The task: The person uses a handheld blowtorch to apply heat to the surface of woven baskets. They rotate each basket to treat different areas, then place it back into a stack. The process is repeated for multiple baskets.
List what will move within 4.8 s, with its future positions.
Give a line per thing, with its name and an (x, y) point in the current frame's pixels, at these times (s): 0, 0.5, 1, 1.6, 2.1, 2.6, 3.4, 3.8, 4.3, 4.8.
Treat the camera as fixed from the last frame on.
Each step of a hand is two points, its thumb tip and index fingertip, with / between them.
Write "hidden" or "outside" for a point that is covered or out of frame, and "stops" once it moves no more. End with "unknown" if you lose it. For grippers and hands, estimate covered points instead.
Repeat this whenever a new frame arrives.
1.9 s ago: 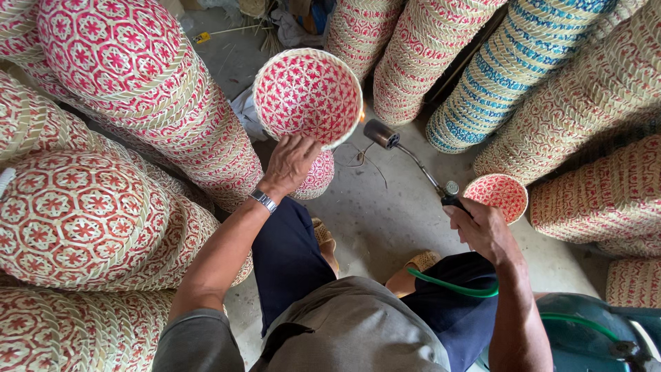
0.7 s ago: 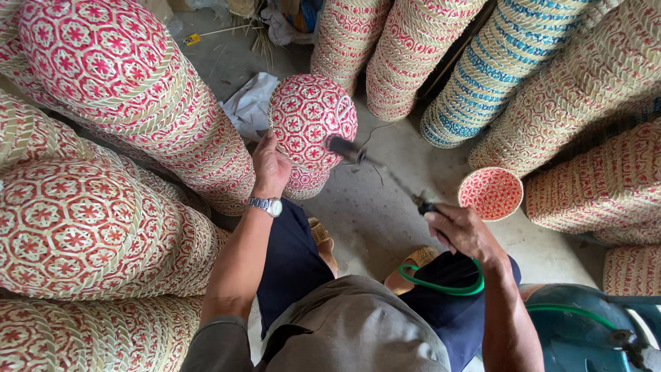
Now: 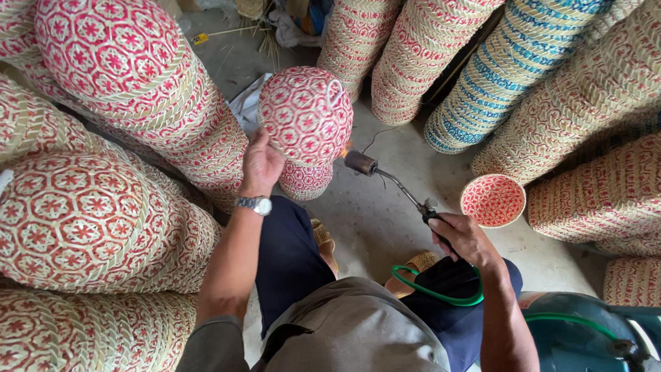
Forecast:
red and cream woven basket: (306, 115) (313, 118) (349, 117) (316, 116) (312, 133) (298, 149) (307, 161) stops
blowtorch with green hose: (403, 190) (416, 167) (398, 177) (455, 158) (439, 167) (426, 160) (419, 155) (418, 156) (423, 164) (452, 145)
left hand: (264, 128)/(270, 121) (310, 145)/(312, 135) (320, 173)/(322, 168) (315, 165)/(324, 154) (293, 150)/(295, 145) (280, 173)/(281, 172) (308, 173)/(282, 173) (330, 174)/(318, 153) (361, 208)/(354, 196) (416, 242)/(417, 236)
right hand: (431, 218)/(435, 238) (437, 209)/(441, 226) (421, 207)/(428, 206) (464, 205)/(458, 220) (451, 211)/(448, 227) (439, 201)/(436, 215) (430, 195)/(426, 208) (429, 195)/(426, 208) (429, 199)/(431, 211) (459, 184)/(461, 187)

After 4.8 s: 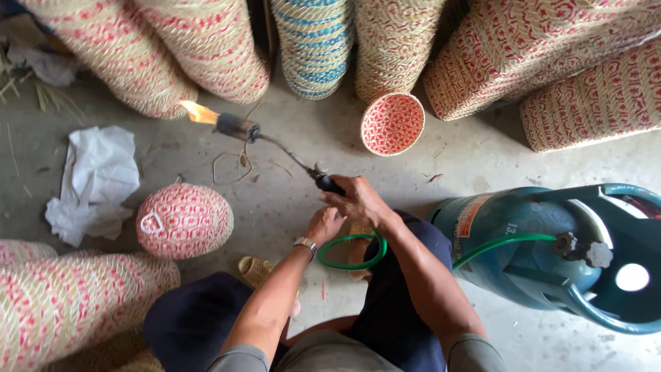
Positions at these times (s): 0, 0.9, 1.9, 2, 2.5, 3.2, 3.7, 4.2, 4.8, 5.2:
red and cream woven basket: (393, 124) (393, 124) (250, 250) (222, 257) outside (23, 277) (20, 268) (27, 265) (55, 271) (119, 243)
blowtorch with green hose: (290, 155) (333, 102) (294, 152) (287, 166) (224, 258) (209, 238) (219, 176) (223, 183) (210, 215) (180, 241)
left hand: (342, 224)/(341, 214) (357, 146)/(356, 139) (256, 280)/(243, 269) (241, 284)/(227, 269) (101, 296)/(59, 298) (114, 283)/(62, 287) (106, 280)/(53, 281) (98, 279)/(50, 275) (93, 288)/(43, 272) (134, 266)/(113, 250)
right hand: (323, 197)/(329, 193) (385, 151)/(383, 146) (322, 193)/(332, 200) (317, 205)/(329, 213) (289, 283)/(297, 279) (268, 272)/(281, 266) (292, 254)/(304, 255) (292, 255)/(305, 253) (272, 255)/(283, 248) (238, 277)/(248, 258)

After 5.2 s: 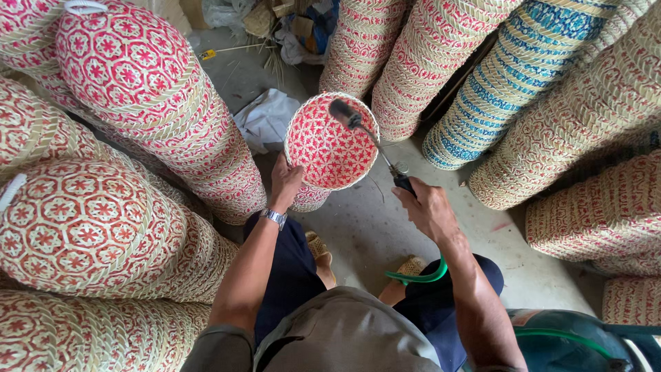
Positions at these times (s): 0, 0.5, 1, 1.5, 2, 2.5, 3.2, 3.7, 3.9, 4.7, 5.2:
red and cream woven basket: (332, 141) (317, 152) (340, 155) (352, 164) (363, 196) (330, 150) (307, 136) (300, 135) (304, 135) (325, 147) (335, 143)
blowtorch with green hose: (381, 153) (404, 159) (356, 181) (415, 136) (410, 134) (356, 196) (360, 194) (378, 197) (390, 183) (387, 170) (391, 185)
left hand: (299, 167)/(295, 152) (279, 165)/(271, 137) (311, 183)/(309, 168) (346, 206)/(337, 193) (323, 185)/(315, 190) (304, 181)/(298, 164) (297, 181)/(279, 164) (294, 180)/(277, 165) (296, 179)/(280, 165) (309, 183)/(299, 168) (310, 174)/(308, 164)
right hand: (394, 192)/(400, 190) (427, 196)/(436, 212) (379, 213)/(384, 211) (392, 182)/(408, 187) (409, 181)/(423, 182) (379, 224)/(385, 221) (381, 222)/(389, 221) (399, 234)/(408, 234) (405, 227)/(414, 230) (397, 202)/(408, 208) (407, 220)/(416, 225)

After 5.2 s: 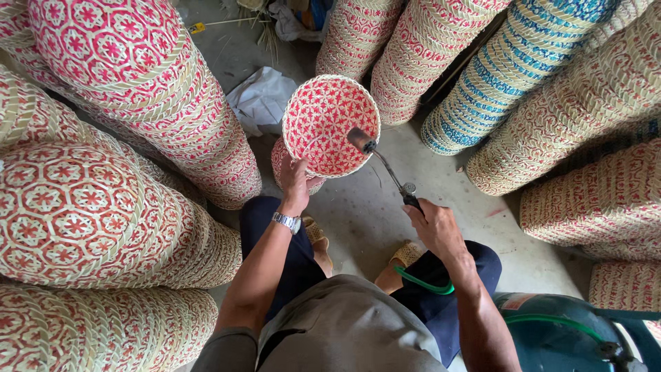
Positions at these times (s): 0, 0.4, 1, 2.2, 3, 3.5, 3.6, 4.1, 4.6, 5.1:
red and cream woven basket: (330, 126) (332, 126) (315, 119) (318, 141) (322, 141) (313, 144) (310, 142) (295, 133) (293, 109) (294, 107)
blowtorch with green hose: (389, 170) (387, 163) (420, 174) (424, 181) (407, 171) (406, 160) (415, 158) (417, 159) (413, 164) (401, 182)
left hand: (304, 159)/(302, 147) (298, 148)/(301, 142) (270, 113)/(270, 115) (309, 105)/(309, 89) (313, 139)/(311, 125) (290, 139)/(295, 141) (281, 136)/(286, 136) (233, 127)/(244, 125) (240, 134)/(255, 118) (237, 119)/(249, 110)
right hand: (405, 206)/(414, 211) (403, 204)/(408, 208) (440, 213)/(438, 233) (448, 222)/(447, 242) (427, 208)/(430, 227) (436, 193)/(439, 213) (440, 191)/(444, 212) (448, 196)/(448, 217) (437, 204)/(436, 224) (430, 212)/(433, 231)

